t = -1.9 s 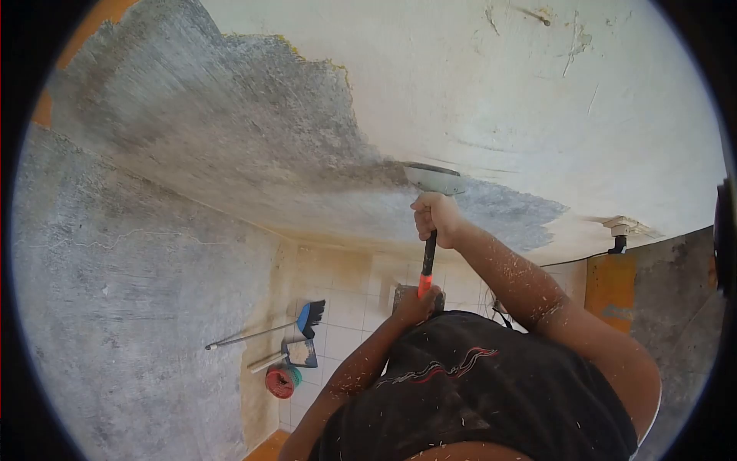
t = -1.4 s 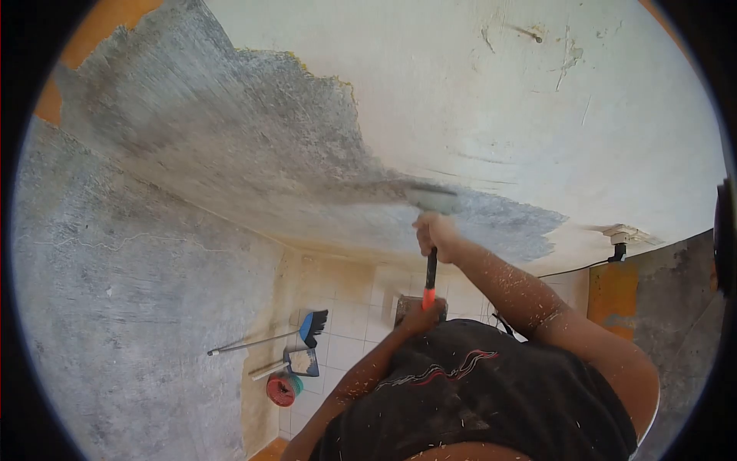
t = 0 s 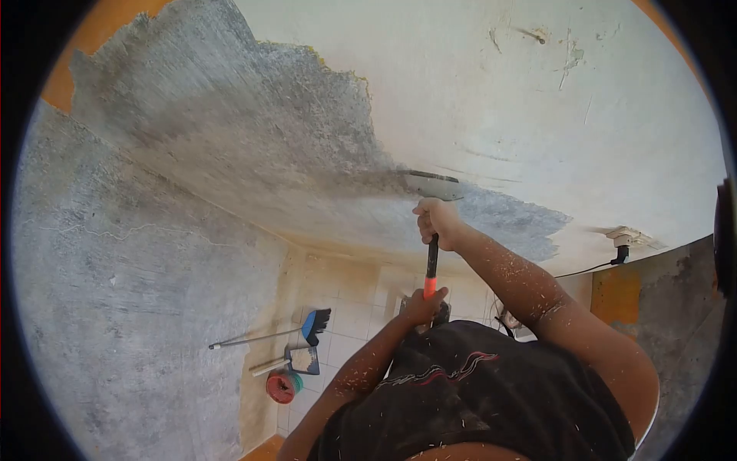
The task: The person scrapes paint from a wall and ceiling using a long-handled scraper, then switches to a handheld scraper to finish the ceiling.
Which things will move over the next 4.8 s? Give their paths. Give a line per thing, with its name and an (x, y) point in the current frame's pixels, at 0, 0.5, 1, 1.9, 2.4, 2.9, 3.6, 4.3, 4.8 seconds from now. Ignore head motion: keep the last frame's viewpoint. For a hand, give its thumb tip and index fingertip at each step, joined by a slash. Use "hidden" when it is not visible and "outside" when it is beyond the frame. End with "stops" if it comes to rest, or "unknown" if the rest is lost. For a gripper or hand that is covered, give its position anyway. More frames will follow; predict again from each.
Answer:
long-handled scraper with black and orange grip: (434, 236) (434, 239) (431, 252) (417, 230) (417, 232) (420, 244) (407, 233) (406, 231) (405, 222)
left hand: (444, 291)/(435, 307) (445, 293)/(437, 305) (448, 300)/(440, 313) (438, 286)/(433, 300) (435, 290)/(428, 304) (440, 297)/(434, 310) (428, 289)/(421, 302) (436, 286)/(430, 300) (433, 279)/(430, 292)
right hand: (419, 211)/(434, 214) (418, 211)/(430, 216) (413, 219)/(423, 224) (396, 204)/(410, 208) (396, 206)/(410, 208) (400, 216)/(409, 222) (386, 202)/(397, 208) (382, 203)/(390, 210) (383, 189)/(394, 200)

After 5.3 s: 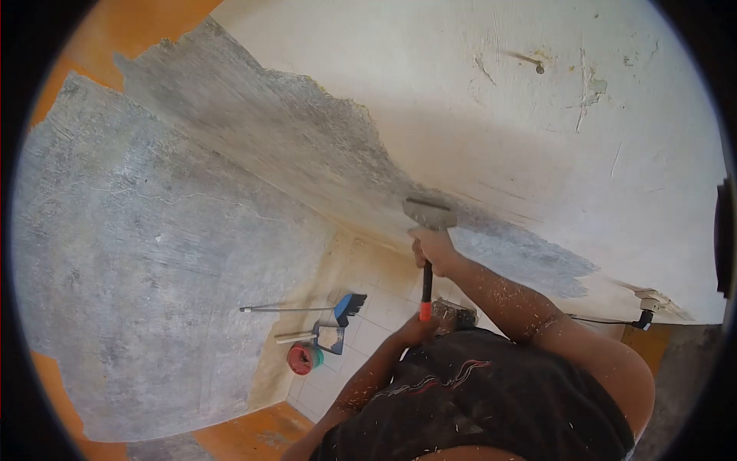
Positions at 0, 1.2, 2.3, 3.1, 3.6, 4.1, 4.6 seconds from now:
long-handled scraper with black and orange grip: (428, 260) (429, 250) (432, 244) (416, 240) (424, 244) (427, 258) (430, 259)
left hand: (442, 319)/(436, 328) (438, 309)/(434, 315) (435, 308)/(438, 311) (431, 300)/(421, 313) (431, 310)/(421, 319) (435, 319)/(423, 327) (435, 324)/(435, 320)
right hand: (411, 232)/(416, 240) (408, 219)/(421, 227) (404, 221)/(424, 226) (390, 212)/(406, 218) (400, 218)/(416, 225) (404, 225)/(417, 231) (404, 226)/(422, 234)

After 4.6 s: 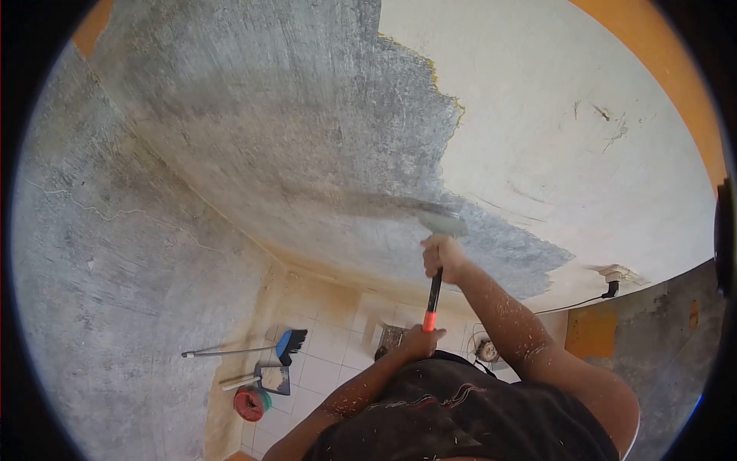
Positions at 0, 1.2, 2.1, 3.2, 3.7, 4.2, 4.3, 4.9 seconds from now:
long-handled scraper with black and orange grip: (439, 270) (431, 264) (437, 250) (443, 275) (443, 254) (439, 258) (439, 273) (438, 251)
left hand: (440, 336)/(437, 332) (434, 327)/(426, 335) (436, 324)/(427, 328) (446, 331)/(436, 340) (449, 320)/(439, 329) (445, 323)/(436, 332) (448, 330)/(440, 337) (445, 320)/(439, 327)
right hand: (426, 236)/(445, 242) (414, 235)/(434, 239) (424, 227)/(445, 233) (433, 243)/(445, 248) (435, 227)/(446, 233) (428, 232)/(446, 238) (427, 240)/(443, 245) (427, 221)/(445, 227)

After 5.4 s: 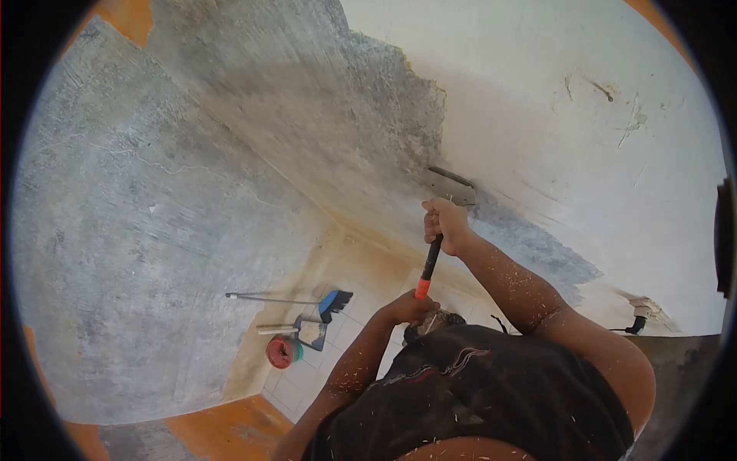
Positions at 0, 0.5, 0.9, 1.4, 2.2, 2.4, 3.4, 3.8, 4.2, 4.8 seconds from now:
long-handled scraper with black and orange grip: (438, 236) (440, 248) (441, 248) (438, 260) (432, 235) (430, 249) (435, 233) (433, 228) (435, 230) (436, 234)
left hand: (438, 307)/(427, 313) (440, 314)/(435, 316) (441, 316)/(430, 320) (433, 314)/(420, 320) (412, 286)/(405, 296) (414, 296)/(409, 308) (420, 283)/(412, 297) stops
right hand: (425, 207)/(442, 215) (429, 214)/(442, 221) (428, 214)/(442, 221) (427, 231)/(435, 241) (431, 196)/(444, 211) (426, 209)/(441, 220) (430, 200)/(442, 209) (430, 193)/(440, 202) (431, 196)/(442, 207) (430, 199)/(440, 208)

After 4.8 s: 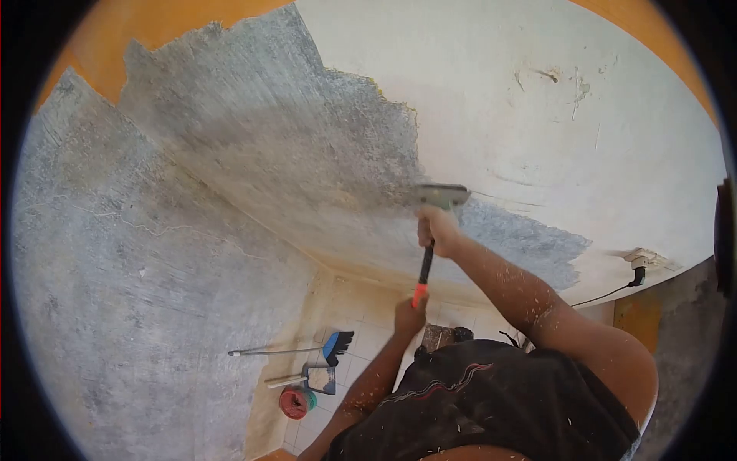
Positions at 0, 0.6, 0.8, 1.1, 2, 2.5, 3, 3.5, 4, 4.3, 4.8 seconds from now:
long-handled scraper with black and orange grip: (428, 247) (425, 241) (427, 278) (414, 256) (423, 239) (424, 243) (424, 249) (425, 261) (420, 243) (417, 257) (410, 232)
left hand: (425, 295)/(418, 310) (419, 291)/(414, 305) (425, 323)/(425, 334) (415, 313)/(401, 316) (424, 304)/(422, 309) (419, 301)/(423, 315) (423, 306)/(427, 319) (429, 317)/(427, 322) (423, 300)/(423, 316) (425, 315)/(422, 317) (413, 292)/(416, 309)
right hand: (416, 215)/(427, 221) (415, 211)/(427, 219) (423, 248)/(433, 257) (427, 230)/(409, 229) (408, 213)/(423, 220) (410, 215)/(426, 221) (409, 221)/(421, 229) (409, 228)/(421, 233) (403, 215)/(412, 222) (398, 222)/(412, 229) (391, 202)/(404, 209)

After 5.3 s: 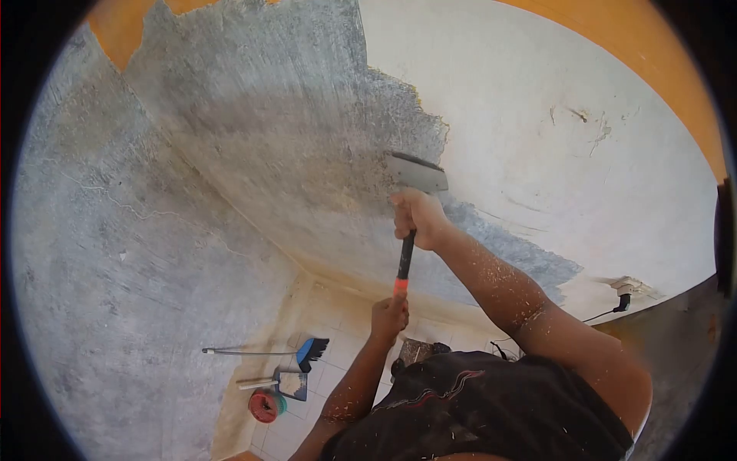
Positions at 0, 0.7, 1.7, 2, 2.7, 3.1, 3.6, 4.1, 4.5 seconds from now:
long-handled scraper with black and orange grip: (410, 230) (415, 243) (415, 244) (415, 240) (424, 258) (424, 249) (417, 230) (398, 245) (396, 201)
left hand: (401, 294)/(404, 310) (404, 305)/(404, 322) (406, 305)/(406, 326) (404, 299)/(405, 319) (421, 322)/(416, 320) (419, 318)/(416, 317) (411, 292)/(413, 307) (360, 339)/(375, 316) (358, 303)/(371, 273)
right hand: (396, 201)/(416, 210) (399, 214)/(418, 221) (402, 213)/(421, 221) (405, 209)/(424, 218) (409, 227)/(423, 236) (410, 218)/(423, 229) (405, 199)/(421, 210) (398, 190)/(404, 206) (397, 120)/(405, 149)

